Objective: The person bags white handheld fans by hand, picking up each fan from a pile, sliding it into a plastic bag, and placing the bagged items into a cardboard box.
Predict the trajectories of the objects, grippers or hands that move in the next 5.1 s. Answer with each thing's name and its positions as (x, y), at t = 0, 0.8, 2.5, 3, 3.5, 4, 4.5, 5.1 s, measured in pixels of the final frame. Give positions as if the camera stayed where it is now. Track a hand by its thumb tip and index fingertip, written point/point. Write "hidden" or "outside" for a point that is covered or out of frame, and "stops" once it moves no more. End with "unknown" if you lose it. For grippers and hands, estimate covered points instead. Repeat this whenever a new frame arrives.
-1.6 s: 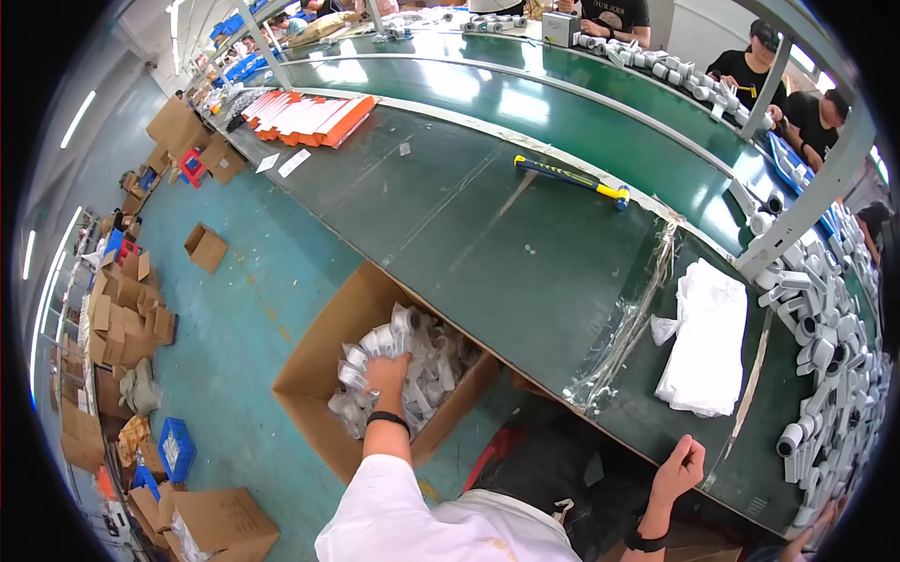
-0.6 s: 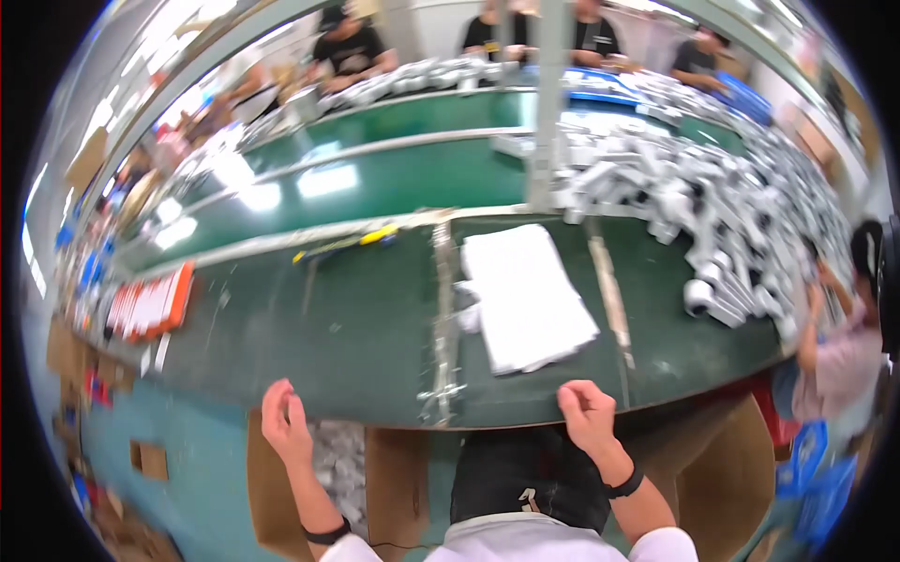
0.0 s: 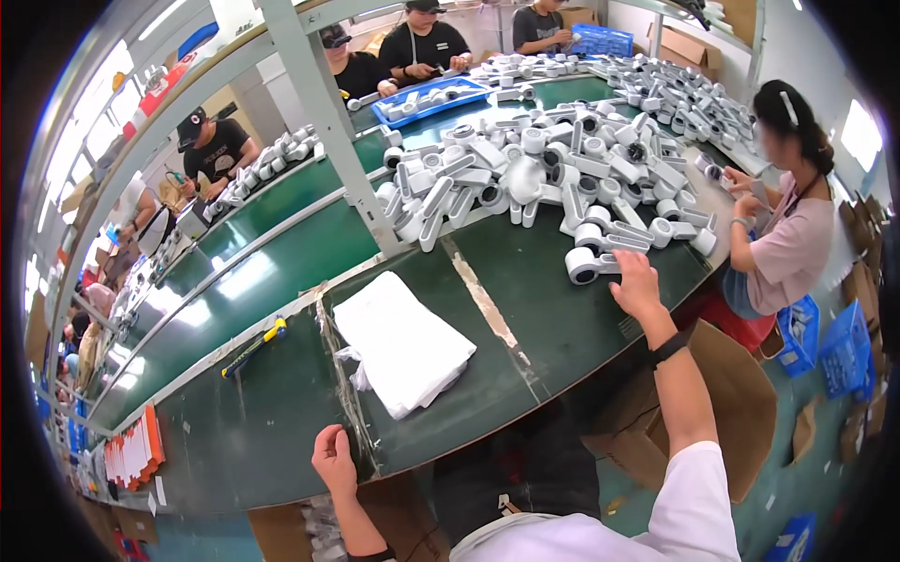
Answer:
white handheld fan: (593, 264) (506, 361) (454, 425) (445, 410) (441, 419) (454, 391) (428, 380) (414, 369)
clear plastic bag: hidden (401, 330) (405, 340) (406, 347) (406, 360) (402, 364) (390, 386) (378, 390)
left hand: (339, 432)/(339, 426) (427, 374)/(422, 369) (426, 376)/(426, 372) (414, 374)/(415, 373) (416, 378)/(418, 373) (435, 388)/(435, 382) (441, 419)/(436, 416) (436, 435)/(428, 431)
right hand: (615, 282)/(618, 250) (515, 393)/(514, 370) (480, 434)/(468, 371) (466, 417)/(447, 375) (465, 420)/(444, 380) (460, 396)/(454, 358) (449, 392)/(448, 361) (437, 391)/(434, 366)

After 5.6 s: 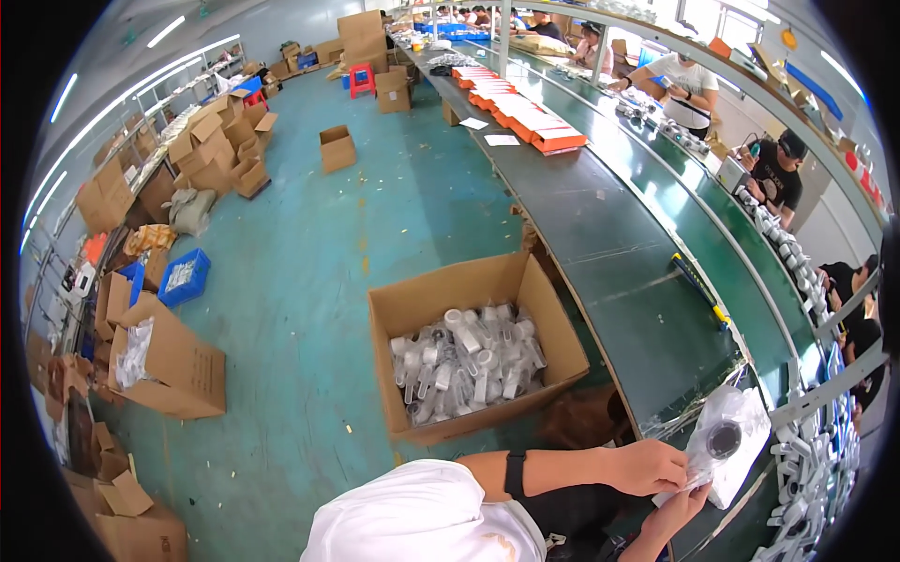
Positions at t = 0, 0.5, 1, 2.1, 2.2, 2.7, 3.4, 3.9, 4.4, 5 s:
white handheld fan: (713, 451) (714, 466) (714, 426) (644, 288) (646, 287) (666, 307) stops
clear plastic bag: (723, 436) (722, 449) (711, 421) (644, 293) (645, 291) (669, 308) stops
white handheld fan: outside outside outside outside outside outside outside (718, 547) (711, 532) (701, 524)
left hand: (673, 492)/(675, 488) (668, 504)/(672, 499) (675, 428)/(686, 410) (626, 305)/(626, 277) (625, 305)/(624, 274) (649, 381)/(655, 368) (677, 410)/(688, 397) (703, 472)/(705, 466) (714, 470)/(718, 463) (725, 464)/(728, 456)
right hand: (691, 472)/(701, 463) (684, 489)/(700, 476) (692, 446)/(692, 449) (658, 460)/(658, 459) (657, 460)/(656, 460) (693, 511)/(696, 508) outside (706, 554)/(710, 553) (698, 541)/(703, 539) (687, 537)/(693, 532)

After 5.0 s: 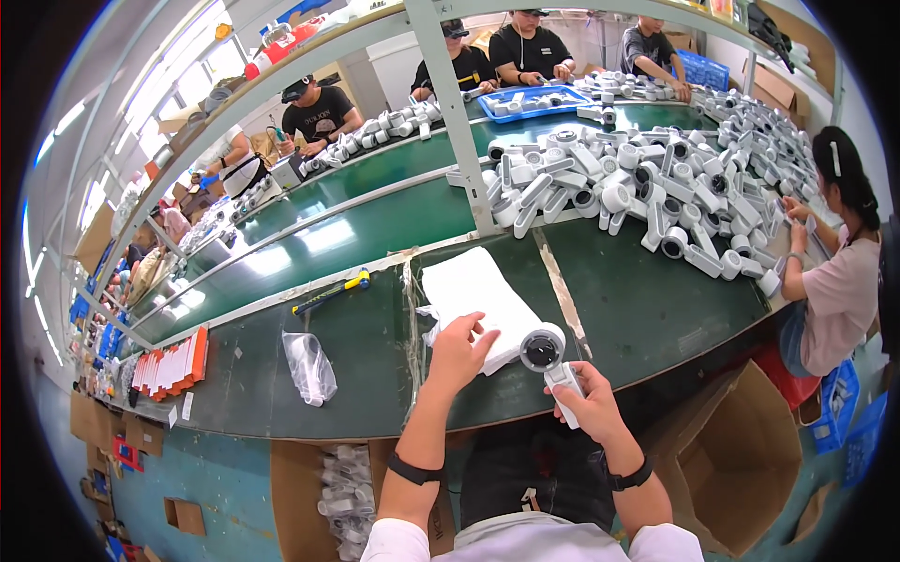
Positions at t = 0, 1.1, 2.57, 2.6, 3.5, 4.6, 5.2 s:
white handheld fan: (550, 362) (514, 389) (515, 343) (515, 342) (478, 355) (317, 357) (323, 359)
clear plastic bag: (478, 311) (489, 330) (508, 344) (508, 343) (480, 358) (320, 355) (327, 361)
left hand: (485, 329)/(480, 320) (494, 344)/(497, 340) (528, 388)/(531, 379) (529, 390)/(532, 381) (466, 380)/(477, 365) (330, 377)/(305, 372) (410, 389)/(404, 385)
right hand: (555, 389)/(557, 372) (537, 411)/(539, 356) (522, 373)/(540, 337) (522, 370)/(543, 332) (516, 363)/(512, 349) (518, 394)/(519, 391) (646, 303)/(653, 290)

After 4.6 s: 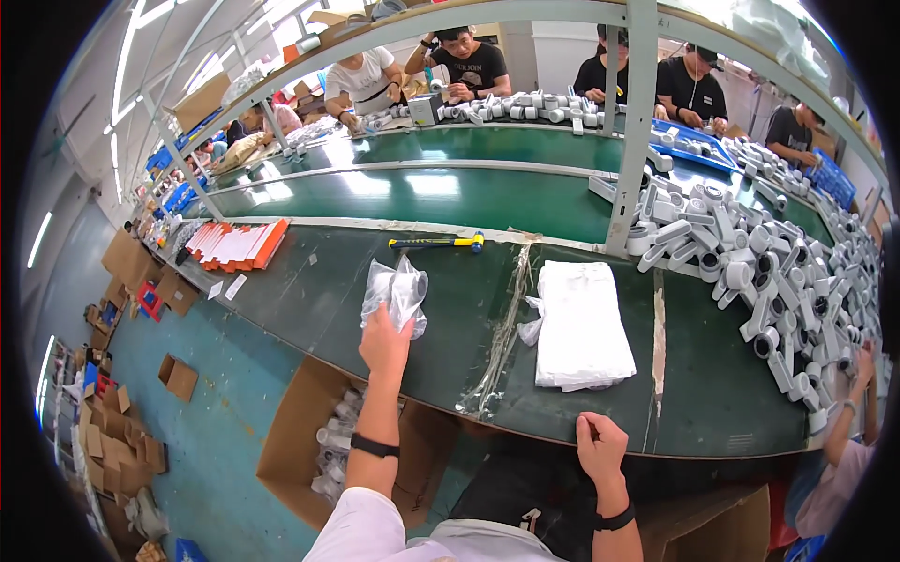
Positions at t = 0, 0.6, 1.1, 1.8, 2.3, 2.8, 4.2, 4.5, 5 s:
white handheld fan: (772, 355) (772, 355) (766, 356) (682, 392) (656, 395) (652, 394) (638, 407) (623, 412) (619, 413)
left hand: (406, 321)/(383, 306) (482, 368)/(478, 361) (476, 364)/(475, 360) (577, 372)/(574, 361) (577, 361)/(575, 354) (580, 351)/(578, 346) (573, 345)/(571, 332) (584, 341)/(581, 334) (578, 338)/(581, 331)
right hand: (582, 419)/(584, 416) (724, 388)/(734, 379) (764, 385)/(775, 374) (660, 417)/(664, 407) (634, 420)/(637, 415) (626, 422)/(630, 416) (623, 432)/(630, 414) (613, 438)/(620, 412) (607, 441)/(613, 412)

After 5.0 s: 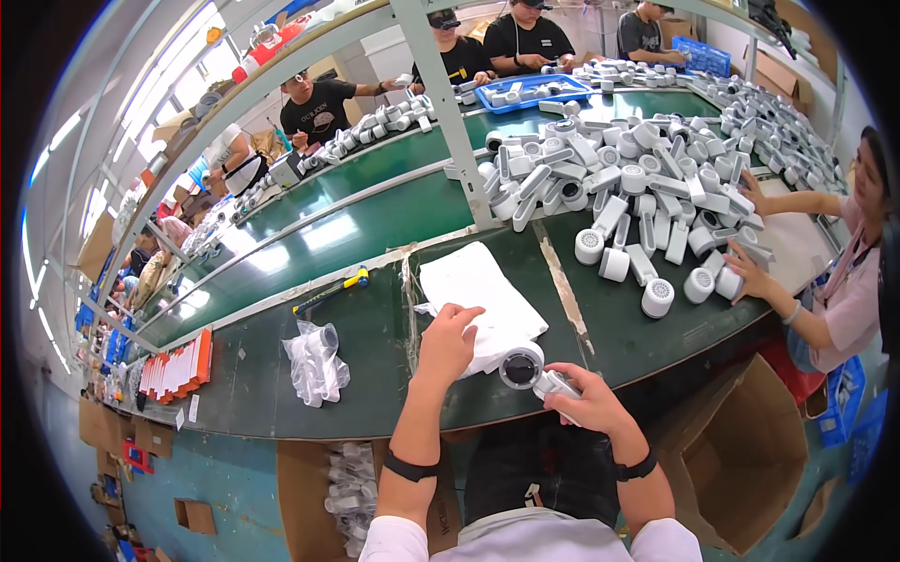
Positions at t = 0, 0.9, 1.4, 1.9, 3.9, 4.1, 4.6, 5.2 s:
white handheld fan: (536, 375) (528, 379) (505, 368) (506, 339) (348, 345) stops
clear plastic bag: (478, 306) (481, 309) (479, 306) (484, 315) (349, 345) stops
left hand: (476, 323)/(475, 316) (485, 323)/(482, 322) (473, 336)/(475, 334) (483, 344)/(482, 337) (355, 374)/(344, 367) (357, 378)/(348, 369) (347, 405)/(338, 394) (365, 388)/(356, 371)
right hand: (549, 401)/(544, 372) (542, 407)/(537, 369) (528, 382)/(515, 334) (517, 364)/(516, 330) (509, 389)/(509, 383) stops

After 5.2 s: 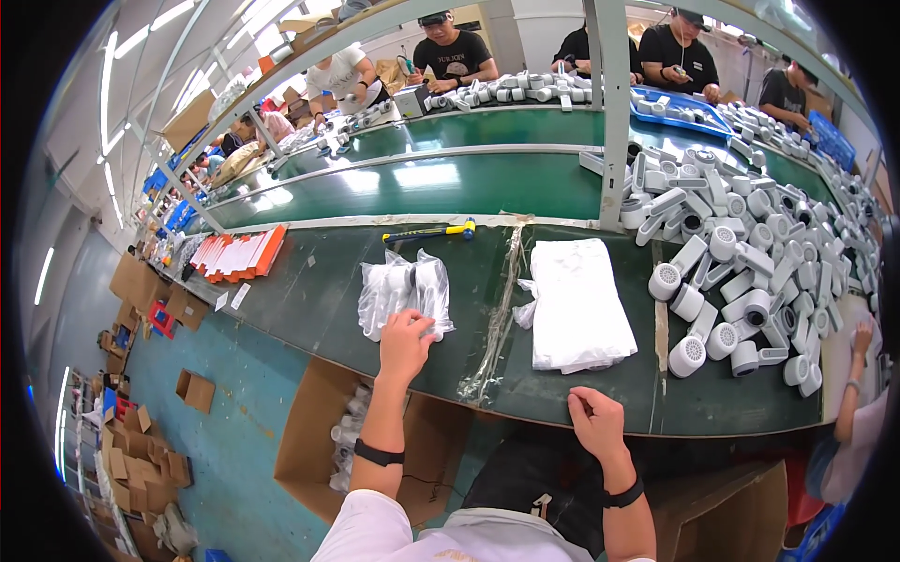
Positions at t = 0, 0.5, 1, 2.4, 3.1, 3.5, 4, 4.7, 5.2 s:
white handheld fan: (692, 346) (692, 346) (692, 346) (689, 345) (598, 386) (659, 390) (658, 390) (644, 389) (639, 389)
left hand: (432, 339)/(430, 320) (420, 324)/(417, 318) (422, 332)/(421, 323) (514, 374)/(515, 365) (608, 417)/(605, 386) (601, 392)/(599, 347) (574, 337)/(568, 334) (575, 344)/(569, 339) (572, 323)/(569, 312)

